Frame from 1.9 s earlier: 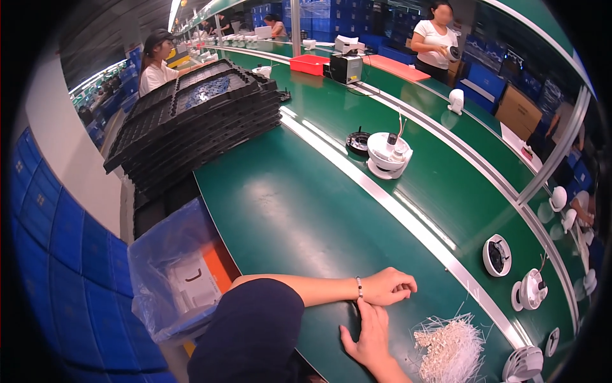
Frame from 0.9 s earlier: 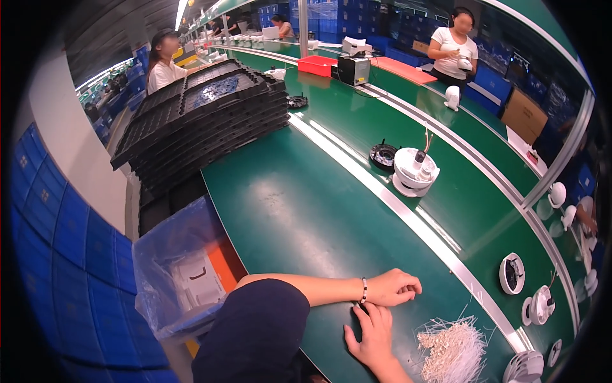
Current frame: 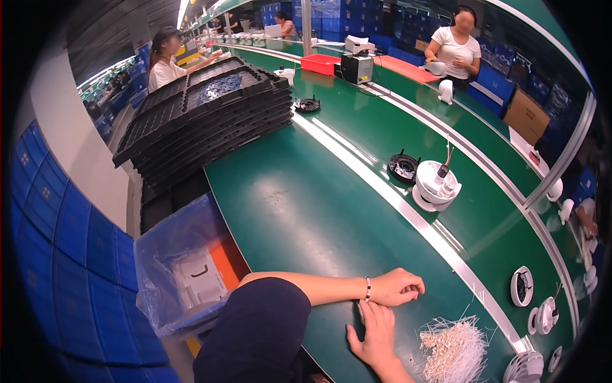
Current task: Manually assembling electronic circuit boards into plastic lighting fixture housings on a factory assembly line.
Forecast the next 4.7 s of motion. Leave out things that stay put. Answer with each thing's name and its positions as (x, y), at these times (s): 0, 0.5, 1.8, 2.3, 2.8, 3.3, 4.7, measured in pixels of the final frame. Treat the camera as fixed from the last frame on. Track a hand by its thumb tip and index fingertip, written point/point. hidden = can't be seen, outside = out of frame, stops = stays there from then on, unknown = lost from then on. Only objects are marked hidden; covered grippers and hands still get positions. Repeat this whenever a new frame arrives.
black round base with circuit board: (404, 168) (404, 168) (404, 168) (397, 170) (384, 177) (376, 200) (372, 198)
white plastic housing ring: hidden hidden outside outside outside (542, 338) (357, 306)
left hand: (413, 294)/(419, 291) (404, 283)/(411, 281) (381, 257)/(386, 256) (402, 159)/(403, 147) (374, 169)/(373, 157) (363, 190)/(365, 179) (366, 208)/(366, 189)
right hand: (350, 328)/(363, 303) (342, 316)/(356, 290) (311, 290)/(324, 261) (312, 296)/(321, 288) outside unknown

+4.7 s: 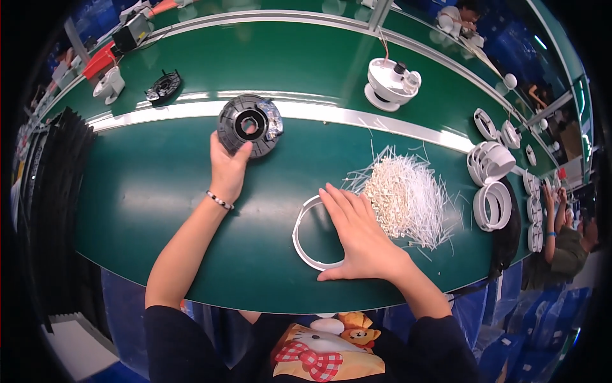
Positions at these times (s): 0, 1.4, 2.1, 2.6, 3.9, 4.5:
black round base with circuit board: (250, 126) (343, 197) (337, 193) (329, 190) (412, 166) (356, 76)
white plastic housing ring: (327, 233) (337, 203) (328, 201) (323, 194) (400, 161) (355, 76)
white plastic housing ring: (494, 206) (494, 206) (494, 206) (494, 206) (494, 206) (482, 203)
left hand: (249, 141)/(234, 124) (292, 170)/(328, 176) (272, 162)/(328, 172) (285, 164)/(326, 170) (323, 127)/(346, 129) (320, 57)/(313, 61)
right hand: (325, 272)/(326, 190) (317, 257)/(364, 174) (307, 252)/(354, 171) (309, 240)/(350, 164) (354, 222)/(429, 155) (491, 199)/(500, 193)

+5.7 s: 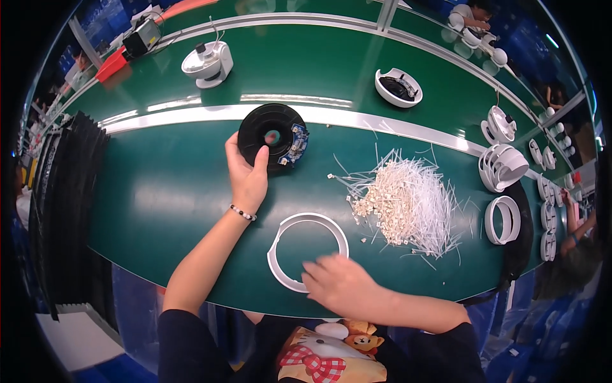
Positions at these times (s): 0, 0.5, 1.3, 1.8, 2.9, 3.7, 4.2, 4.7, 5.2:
black round base with circuit board: (273, 138) (281, 147) (291, 156) (323, 192) (299, 193) (259, 198) (300, 235) (273, 71) (438, 50)
white plastic housing ring: (308, 252) (297, 262) (363, 179) (335, 193) (303, 194) (259, 196) (305, 235) (273, 71) (438, 50)
left hand: (264, 146)/(248, 129) (274, 156)/(258, 130) (292, 177)/(284, 148) (277, 163)/(323, 172) (261, 156)/(323, 176) (266, 160)/(305, 161) (285, 173)/(318, 179) (239, 71)/(241, 68) (317, 129)/(317, 119)
right hand: (321, 298)/(309, 274) (300, 292)/(289, 216) (350, 209)/(382, 155) (308, 246)/(364, 169) (306, 256)/(336, 167) (294, 237)/(322, 168) (328, 244)/(318, 223) (309, 252)/(308, 235) (300, 269)/(298, 253)

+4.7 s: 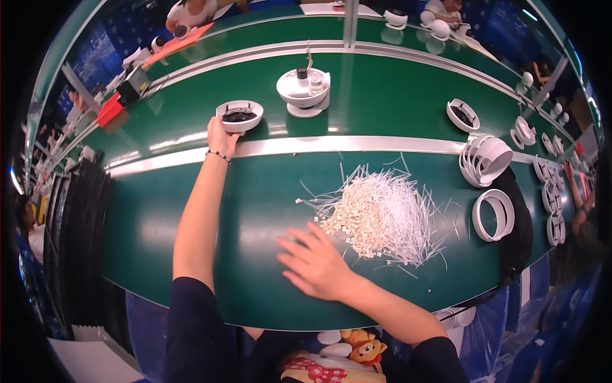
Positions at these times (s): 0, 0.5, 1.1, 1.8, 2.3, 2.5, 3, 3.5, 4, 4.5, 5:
black round base with circuit board: (239, 117) (338, 75) stops
white plastic housing ring: (239, 117) (338, 75) stops
left hand: (219, 115)/(222, 111) (291, 160)/(289, 151) (294, 162)/(292, 160) (285, 164)/(285, 162) (294, 206)/(293, 209) (301, 236)/(300, 233) (296, 240)/(298, 231) (297, 239)/(298, 233) (298, 241)/(297, 236) (299, 249)/(298, 242) (301, 249)/(299, 239)
right hand: (289, 274)/(285, 258) (283, 289)/(279, 275) (281, 288)/(279, 273) (280, 285)/(279, 270) (289, 265)/(288, 248) (297, 255)/(296, 237) (304, 249)/(306, 239) (306, 247)/(308, 242) (307, 247)/(309, 242) (315, 248)/(315, 236) (328, 237)/(329, 228)

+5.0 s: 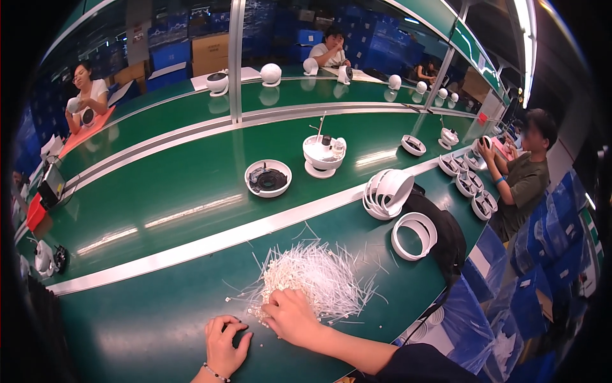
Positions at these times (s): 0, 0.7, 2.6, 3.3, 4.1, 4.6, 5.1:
right hand: (269, 319)/(266, 311) (273, 316)/(273, 308) (273, 305)/(270, 302) (266, 302)/(263, 299) (257, 306)/(256, 302) (254, 308)/(257, 301) (249, 303)/(253, 300)

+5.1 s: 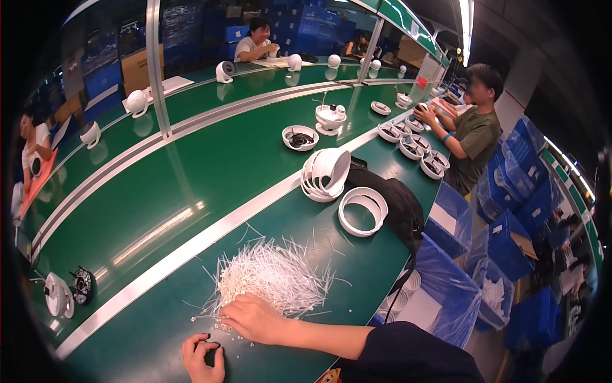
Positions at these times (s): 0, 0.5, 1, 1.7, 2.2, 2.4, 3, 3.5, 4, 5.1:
black round base with circuit board: (82, 285) (82, 285) (82, 285) (82, 285) (82, 285) (82, 285) (82, 285) (129, 244) (126, 260) (144, 335)
left hand: (220, 353)/(216, 350) (226, 349)/(221, 346) (225, 351)/(219, 348) (226, 351)/(219, 348) (222, 353)/(217, 350) (229, 348)/(223, 344) (138, 300)/(128, 286) (124, 267)/(117, 251) (136, 284)/(128, 275) (124, 323)/(107, 303)
right hand: (225, 322)/(228, 317) (236, 324)/(232, 320) (233, 326)/(230, 321) (235, 334)/(234, 327) (232, 335)/(230, 331) (236, 335)/(238, 330) (222, 349)/(218, 340) (224, 348)/(219, 338) (271, 287)/(276, 277) (368, 242)/(365, 231)

